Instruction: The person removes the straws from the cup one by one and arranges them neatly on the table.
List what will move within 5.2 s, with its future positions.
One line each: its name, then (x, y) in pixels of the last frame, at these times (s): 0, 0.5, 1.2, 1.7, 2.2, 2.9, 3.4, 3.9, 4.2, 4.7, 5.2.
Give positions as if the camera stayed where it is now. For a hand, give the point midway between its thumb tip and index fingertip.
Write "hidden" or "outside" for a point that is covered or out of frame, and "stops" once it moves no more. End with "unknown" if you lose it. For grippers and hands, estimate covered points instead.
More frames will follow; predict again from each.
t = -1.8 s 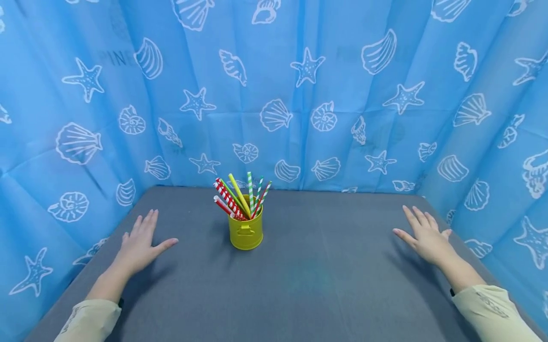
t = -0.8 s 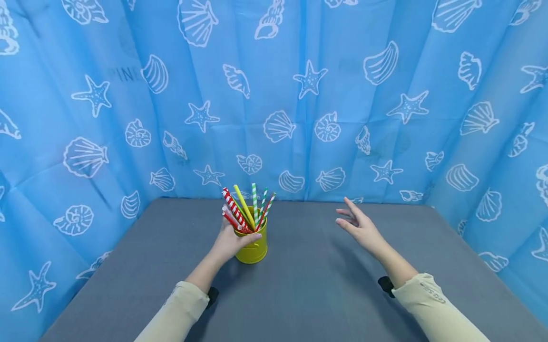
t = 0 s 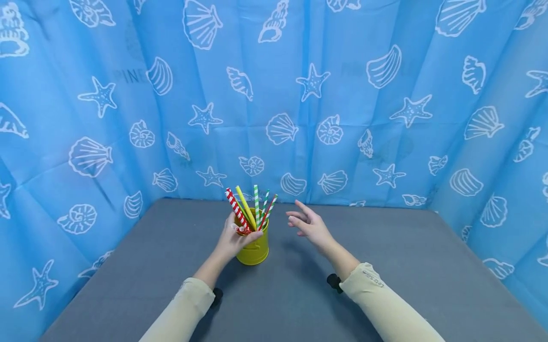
thin light green and white striped straw: (265, 219) (265, 219) (264, 217) (278, 200) (292, 193) (297, 205) (296, 220) (294, 228) stops
right hand: (298, 209) (278, 206) (276, 203) (295, 180) (317, 165) (308, 183) (302, 196) (300, 205) (298, 209) (297, 212) (299, 216)

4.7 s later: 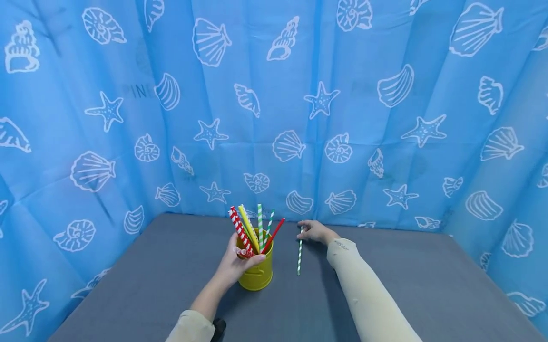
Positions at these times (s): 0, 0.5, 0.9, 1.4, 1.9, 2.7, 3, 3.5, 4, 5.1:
solid red straw: (270, 241) (270, 241) (270, 241) (270, 241) (270, 241) (270, 241) (270, 241) (270, 241) (268, 241) (298, 214)
right hand: (303, 231) (305, 235) (303, 238) (303, 237) (303, 235) (312, 218) (301, 217) (280, 223) (276, 229) (320, 190)

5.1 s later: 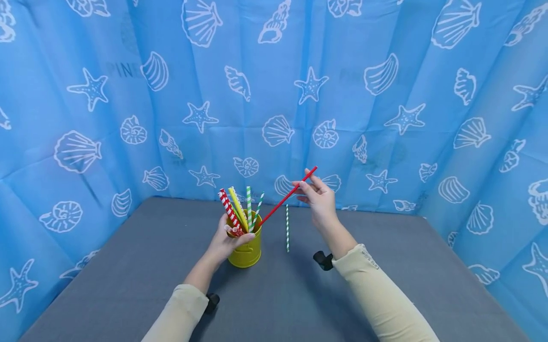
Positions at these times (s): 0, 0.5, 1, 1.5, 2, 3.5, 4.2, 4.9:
solid red straw: (288, 197) (307, 203) (303, 216) (298, 226) (297, 226) (297, 225) stops
right hand: (308, 175) (321, 174) (312, 193) (303, 206) (303, 211) (303, 222) (304, 216) (280, 201)

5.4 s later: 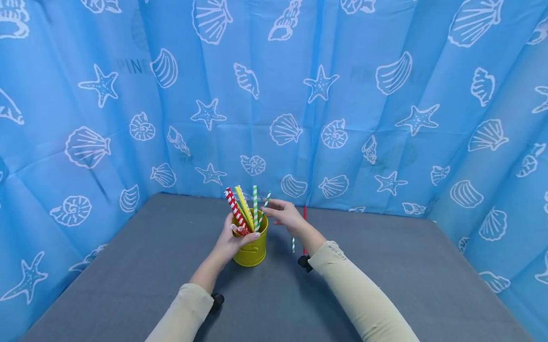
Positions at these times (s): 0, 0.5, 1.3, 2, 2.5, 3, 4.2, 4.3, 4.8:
thin dark green and white striped straw: (261, 216) (262, 216) (269, 219) (284, 207) (309, 203) (332, 216) (339, 228) (336, 228) (324, 230)
right hand: (268, 205) (266, 208) (276, 209) (298, 190) (328, 186) (350, 196) (344, 210) (341, 211) (326, 215)

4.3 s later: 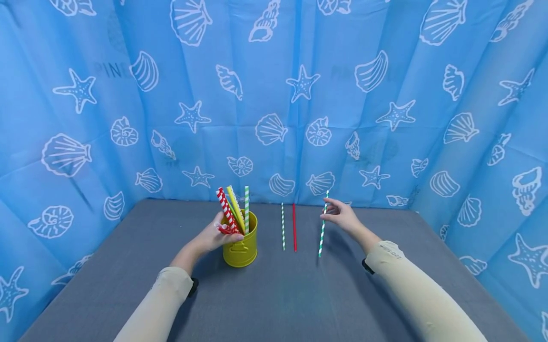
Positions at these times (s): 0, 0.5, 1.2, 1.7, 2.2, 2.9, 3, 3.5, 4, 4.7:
thin dark green and white striped straw: (324, 223) (307, 221) (303, 220) (304, 218) (302, 220) (303, 221) (303, 221) (302, 215) stops
right hand: (328, 206) (314, 212) (311, 216) (310, 221) (309, 222) (309, 220) (309, 220) (311, 218) (307, 200) (258, 198)

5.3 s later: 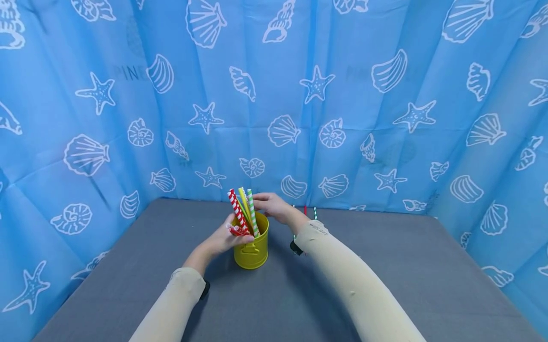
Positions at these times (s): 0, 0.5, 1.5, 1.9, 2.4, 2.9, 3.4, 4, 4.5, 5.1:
white straw with small red pattern: hidden hidden (265, 208) (275, 198) (292, 189) (308, 196) (317, 210) (331, 219) (332, 228) (329, 232)
right hand: (254, 200) (253, 202) (271, 194) (287, 177) (309, 162) (319, 171) (325, 187) (336, 197) (335, 208) (331, 216)

